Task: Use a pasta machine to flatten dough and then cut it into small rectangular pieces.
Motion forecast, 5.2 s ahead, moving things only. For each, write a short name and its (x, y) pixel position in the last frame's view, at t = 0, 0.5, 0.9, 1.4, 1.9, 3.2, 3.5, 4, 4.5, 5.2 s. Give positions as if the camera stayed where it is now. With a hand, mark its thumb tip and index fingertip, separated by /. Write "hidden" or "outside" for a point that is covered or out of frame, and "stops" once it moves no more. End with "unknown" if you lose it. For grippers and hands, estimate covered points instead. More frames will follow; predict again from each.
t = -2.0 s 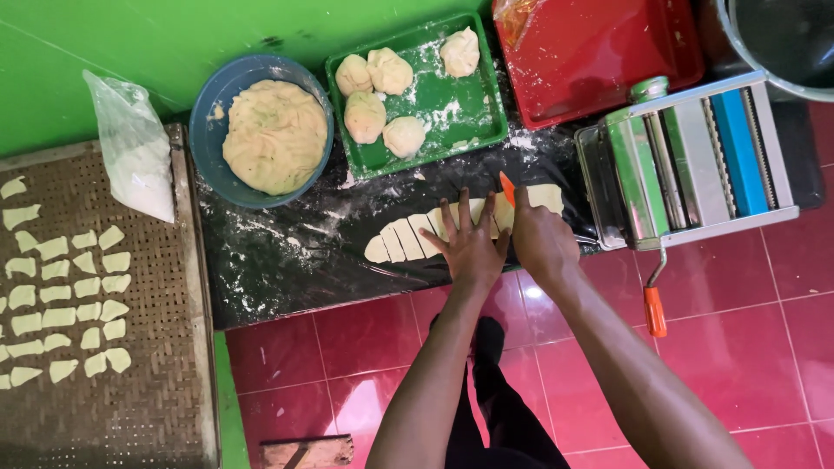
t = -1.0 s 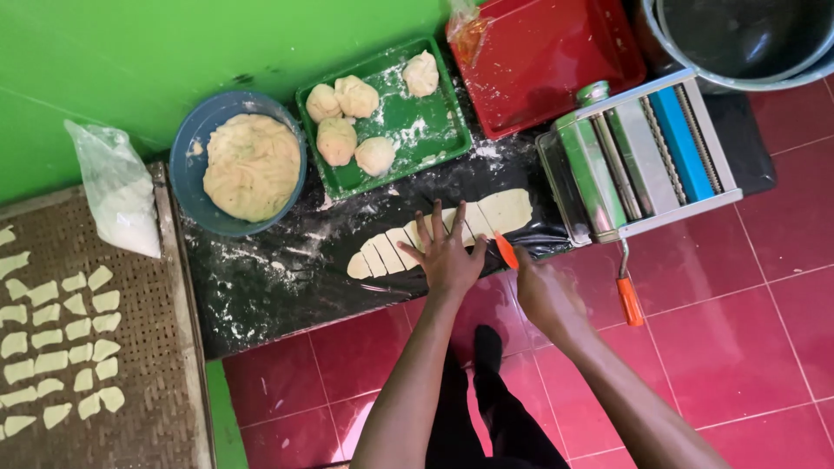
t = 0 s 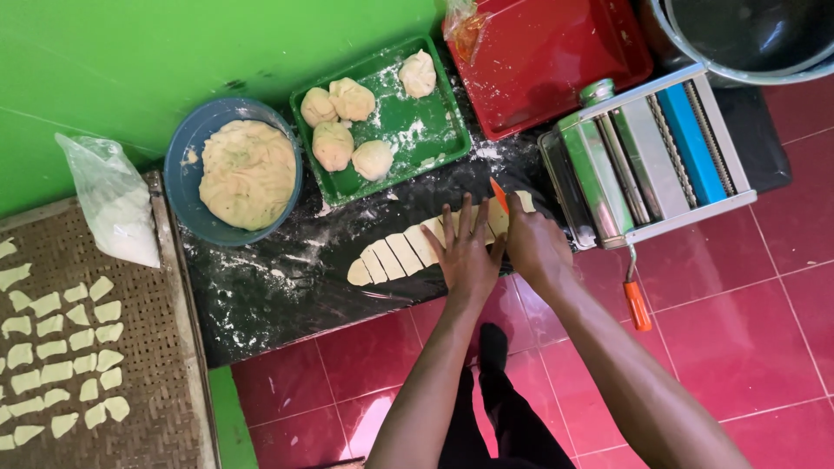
orange plastic spatula: (502, 199) (503, 210) (509, 237) (530, 217) (512, 191) (558, 234) (544, 198) (545, 176) (549, 199) (549, 199)
left hand: (501, 238)/(483, 200) (496, 240)/(477, 204) (496, 237)/(477, 204) (502, 241)/(488, 194) (515, 238)/(499, 197) (502, 235)/(501, 196) (486, 239)/(478, 204) (392, 316)/(381, 298) (358, 288)/(349, 268) (366, 281)/(365, 271)
right hand: (515, 235)/(515, 194) (515, 245)/(518, 219) (539, 289)/(525, 253) (541, 241)/(541, 220) (520, 231)/(525, 200) (567, 261)/(569, 230) (555, 232)/(559, 189) (549, 206)/(550, 174) (377, 272)/(361, 254) (376, 270)/(373, 265)

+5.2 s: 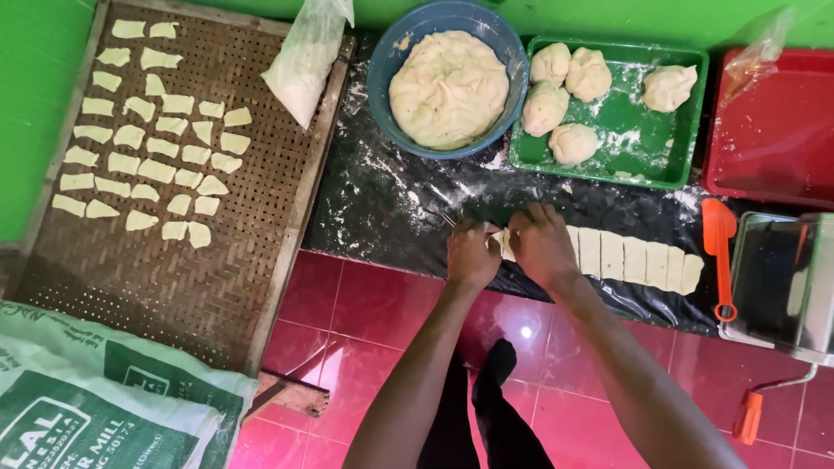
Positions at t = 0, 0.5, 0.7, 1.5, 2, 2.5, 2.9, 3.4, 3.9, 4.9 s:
small rounded dough end piece: (495, 240) (487, 248) (466, 244) (242, 270) (227, 281) (244, 266) (232, 267) (235, 222) stops
rectangular dough piece: (509, 244) (513, 249) (507, 245) (280, 233) (240, 259) (248, 248) (257, 244) (269, 234) stops
left hand: (491, 241)/(494, 230) (489, 242)/(495, 237) (472, 241)/(473, 232) (238, 270)/(241, 261) (227, 281)/(226, 276) (248, 270)/(251, 271) (237, 270)/(229, 264) (248, 268)/(243, 268) (339, 248)/(337, 243) (547, 260)/(548, 231)
right hand: (515, 235)/(515, 229) (514, 249)/(514, 240) (502, 249)/(502, 239) (269, 236)/(259, 230) (223, 262)/(220, 261) (219, 249)/(213, 247) (227, 244)/(215, 242) (321, 227)/(312, 216) (534, 265)/(535, 254) (577, 264)/(576, 234)

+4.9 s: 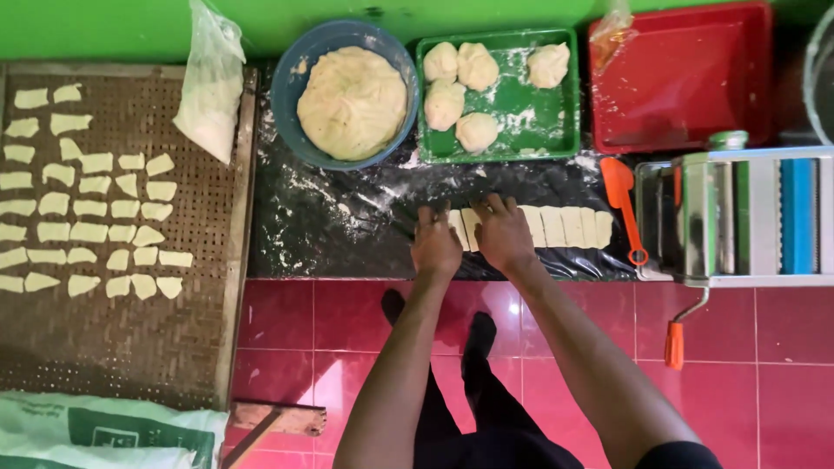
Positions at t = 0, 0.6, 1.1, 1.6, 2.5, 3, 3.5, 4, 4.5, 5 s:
rectangular dough piece: (456, 229) (466, 235) (441, 227) (296, 225) (212, 233) (209, 229) (215, 227) (221, 229) (224, 230) (210, 229)
rectangular dough piece: (470, 227) (478, 235) (460, 221) (306, 208) (202, 214) (186, 215) (196, 213) (214, 200) stops
left hand: (451, 228)/(447, 200) (453, 225)/(455, 219) (427, 224)/(428, 218) (269, 229)/(268, 224) (183, 242)/(172, 231) (193, 237)/(181, 228) (188, 229)/(181, 226) (196, 231)/(192, 225) (199, 232)/(196, 226) (191, 229)/(190, 223)
right hand: (479, 227)/(472, 198) (479, 222)/(476, 217) (454, 216)/(451, 208) (287, 211)/(280, 206) (173, 212)/(174, 209) (175, 213)/(167, 212) (202, 219)/(201, 201) (224, 205)/(227, 199) (218, 204)/(222, 195) (200, 245)/(193, 230)

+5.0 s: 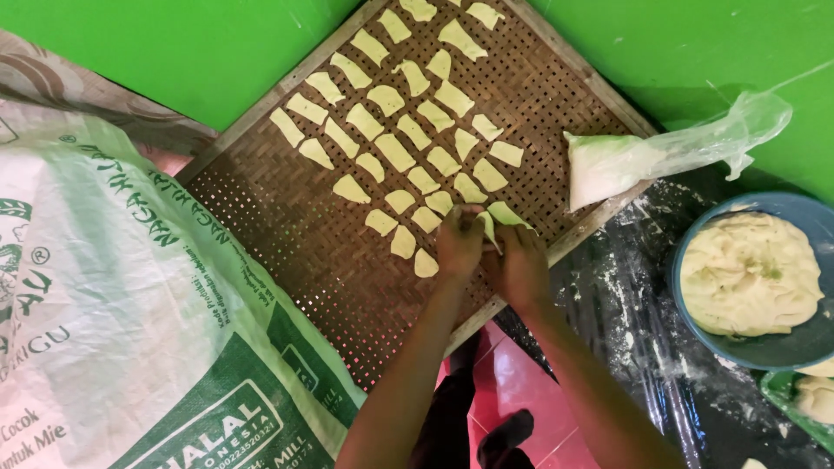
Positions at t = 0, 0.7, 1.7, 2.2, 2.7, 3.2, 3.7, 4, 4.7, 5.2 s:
rectangular dough piece: outside outside outside outside outside outside (678, 378) (590, 318) (532, 115) (514, 88)
rectangular dough piece: outside outside outside outside outside outside (763, 397) (663, 320) (558, 87) (521, 57)
left hand: (480, 220)/(480, 212) (477, 224)/(474, 205) outside outside outside outside (692, 389)/(692, 377) (599, 327)/(602, 314) (532, 111)/(531, 100) (510, 81)/(506, 74)
right hand: (488, 253)/(496, 235) (508, 264)/(513, 239) outside outside outside outside (789, 420)/(790, 410) (686, 335)/(683, 323) (568, 72)/(564, 60) (527, 43)/(521, 37)

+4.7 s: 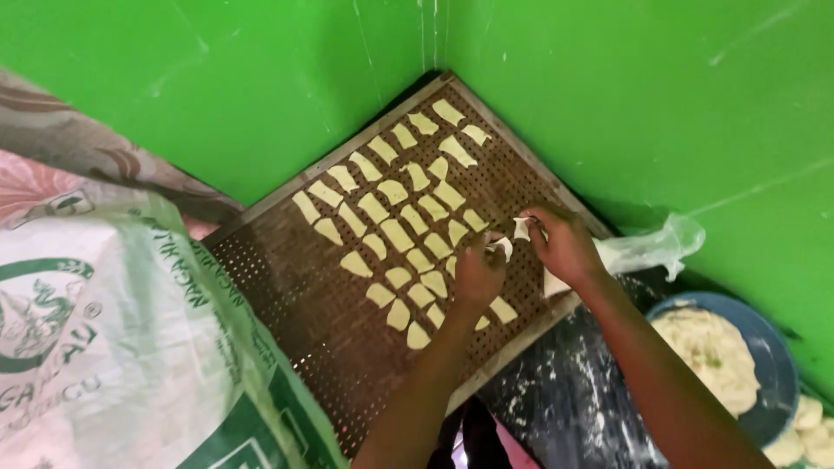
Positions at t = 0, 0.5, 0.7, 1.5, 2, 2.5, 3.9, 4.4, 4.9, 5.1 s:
rectangular dough piece: (502, 246) (491, 215) (487, 210) (485, 211) (490, 196) stops
rectangular dough piece: (523, 228) (497, 193) (495, 196) (495, 190) (506, 179) stops
left hand: (501, 245)/(500, 235) (488, 209)/(485, 203) (482, 203)/(479, 195) (471, 195)/(467, 193) (521, 254)/(519, 249) (609, 416)/(609, 413) outside outside outside outside
right hand: (528, 221)/(525, 211) (501, 184)/(497, 178) (496, 182)/(490, 176) (506, 183)/(500, 164) (560, 257)/(556, 241) (669, 462)/(670, 441) outside outside outside outside

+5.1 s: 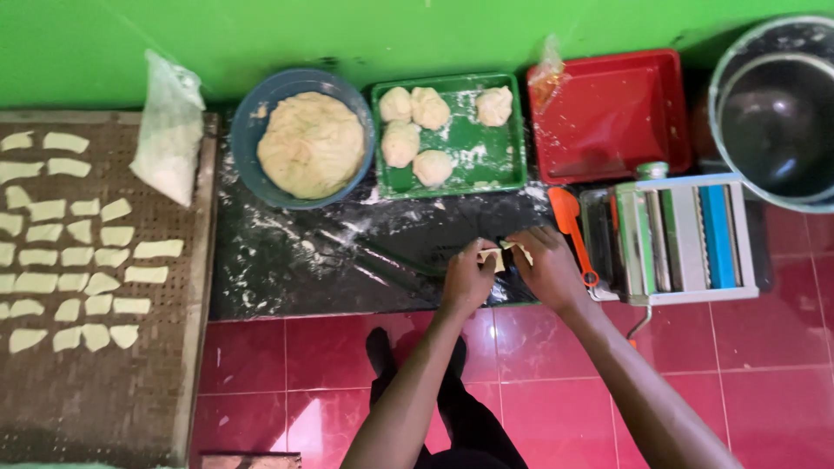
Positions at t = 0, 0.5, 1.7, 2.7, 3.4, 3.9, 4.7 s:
rectangular dough piece: (491, 258) (382, 247) (22, 447) outside outside outside outside
rectangular dough piece: (516, 250) (416, 228) (38, 421) outside outside outside outside
left hand: (495, 253)/(493, 249) (378, 251)/(378, 241) (23, 441)/(25, 431) outside (11, 410)/(3, 410) outside (194, 341)/(188, 335)
right hand: (515, 250)/(511, 240) (417, 231)/(413, 221) (29, 423)/(10, 424) outside outside (40, 322)/(31, 313) (333, 275)/(329, 263)

